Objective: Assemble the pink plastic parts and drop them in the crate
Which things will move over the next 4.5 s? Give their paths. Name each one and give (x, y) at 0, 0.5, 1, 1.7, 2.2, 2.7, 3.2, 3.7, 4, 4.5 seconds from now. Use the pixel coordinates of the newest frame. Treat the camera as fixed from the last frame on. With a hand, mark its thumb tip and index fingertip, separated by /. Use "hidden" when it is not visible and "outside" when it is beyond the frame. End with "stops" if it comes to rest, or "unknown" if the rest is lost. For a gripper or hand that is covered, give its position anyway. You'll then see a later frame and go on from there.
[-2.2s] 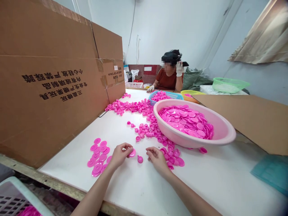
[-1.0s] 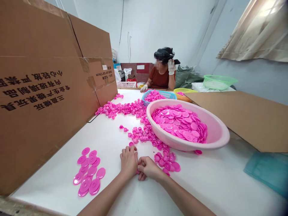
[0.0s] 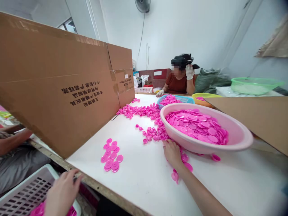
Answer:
pink plastic disc: (120, 158) (130, 155) (139, 152) (149, 156) (149, 159) (146, 161) (119, 174) hidden hidden hidden
small pink plastic cap: hidden hidden hidden hidden hidden hidden hidden hidden (149, 142) (149, 161)
left hand: (82, 174)/(80, 172) (133, 156)/(134, 157) (139, 148)/(138, 149) (149, 151)/(146, 153) (149, 142)/(150, 140) (148, 143)/(147, 148) (124, 173)/(123, 163) (112, 163)/(113, 161) unknown
right hand: (166, 146)/(164, 141) (167, 146)/(164, 141) (152, 159)/(147, 151) (149, 152)/(149, 154) (148, 155)/(149, 152) (146, 157)/(145, 155) (148, 142)/(146, 139) (149, 143)/(148, 138) (149, 144)/(147, 140) (151, 165)/(149, 160)

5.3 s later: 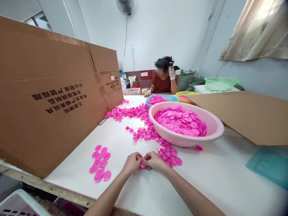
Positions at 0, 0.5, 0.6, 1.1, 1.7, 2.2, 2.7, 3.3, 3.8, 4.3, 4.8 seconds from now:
pink plastic disc: hidden hidden hidden hidden hidden (121, 151) (145, 162) (147, 166) (141, 166) hidden hidden
pink plastic disc: hidden hidden hidden hidden hidden (110, 149) (110, 149) (110, 149) (110, 149) (110, 149) (117, 149)
left hand: (142, 160)/(143, 160) (143, 150)/(143, 147) (143, 152)/(144, 148) (140, 149)/(141, 157) (87, 167)/(86, 166) (120, 149)/(123, 151) (142, 158)/(143, 161) (144, 151)/(144, 148) (138, 151)/(138, 153) unknown
right hand: (143, 163)/(144, 162) (145, 165)/(144, 161) (146, 166)/(145, 162) (140, 163)/(140, 161) (146, 139)/(142, 138) (145, 164)/(144, 156) (144, 160)/(143, 160) (144, 161)/(146, 161) (139, 159)/(139, 161) (146, 142)/(142, 138) (147, 162)/(144, 161)

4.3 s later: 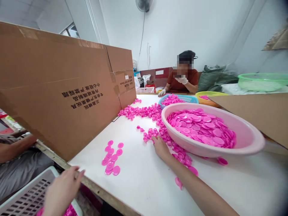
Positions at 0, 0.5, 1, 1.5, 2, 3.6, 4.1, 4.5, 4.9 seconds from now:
pink plastic disc: (120, 145) (127, 146) (133, 147) (144, 149) (154, 163) (157, 168) (150, 173) hidden hidden
right hand: (156, 144)/(152, 139) (157, 165)/(153, 163) (157, 163)/(154, 160) (156, 159)/(154, 160) (155, 159)/(154, 162) (156, 165)/(156, 160) (150, 168)/(148, 166) (167, 164)/(161, 162) (176, 161)/(167, 158)

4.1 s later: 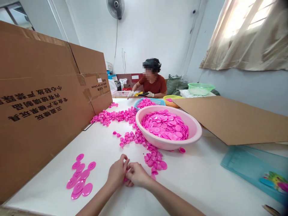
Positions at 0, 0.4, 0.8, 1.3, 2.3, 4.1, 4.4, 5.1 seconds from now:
pink plastic disc: hidden hidden hidden (107, 158) (133, 164) hidden hidden hidden
pink plastic disc: hidden hidden hidden hidden hidden hidden (93, 163) (127, 156)
right hand: (126, 174)/(123, 172) (141, 165)/(137, 164) (149, 160)/(142, 158) (132, 163)/(129, 162) (133, 162)/(134, 162) (134, 168)/(129, 167) (134, 170)/(131, 168) (134, 156)/(131, 154)

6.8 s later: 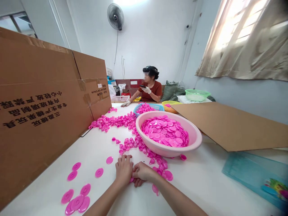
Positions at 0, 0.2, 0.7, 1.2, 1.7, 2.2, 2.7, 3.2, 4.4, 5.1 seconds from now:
pink plastic disc: (132, 179) (133, 179) (117, 187) hidden hidden hidden hidden hidden hidden hidden
pink plastic disc: (109, 160) (109, 160) (109, 160) (109, 160) (114, 164) (131, 168) (130, 167) (134, 173) hidden hidden
pink plastic disc: (99, 173) (99, 173) (99, 173) (99, 173) (99, 173) (99, 173) (99, 173) (99, 173) (99, 173) (109, 168)
left hand: (131, 162)/(132, 157) (130, 162)/(131, 156) (119, 168)/(119, 173) (53, 206)/(49, 204) (113, 166)/(114, 163) (132, 171)/(133, 162) (134, 170)/(131, 164) (131, 158)/(131, 155) unknown
right hand: (131, 175)/(133, 173) (133, 176)/(132, 174) (122, 178)/(120, 181) (137, 154)/(132, 149) (135, 176)/(129, 169) (135, 163)/(132, 162) (132, 165)/(132, 166) (133, 168)/(133, 169) (144, 156)/(139, 153) (134, 174)/(129, 175)

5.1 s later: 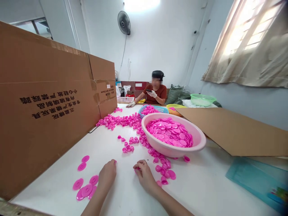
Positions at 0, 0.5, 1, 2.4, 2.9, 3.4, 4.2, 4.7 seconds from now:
pink plastic disc: (115, 162) (121, 165) (130, 166) (139, 177) (133, 183) hidden hidden hidden
pink plastic disc: (94, 180) (94, 180) (94, 180) (94, 180) (94, 180) (94, 180) (137, 166) (138, 174)
left hand: (115, 162)/(115, 166) (121, 162)/(123, 163) (130, 162)/(130, 165) (136, 162)/(137, 158) (131, 166)/(131, 169) unknown
right hand: (139, 169)/(134, 169) (139, 171)/(134, 166) (136, 175)/(135, 166) (138, 171)/(140, 170) (134, 175)/(134, 178) (152, 154)/(146, 150) (139, 173)/(140, 162) (139, 171)/(140, 171)

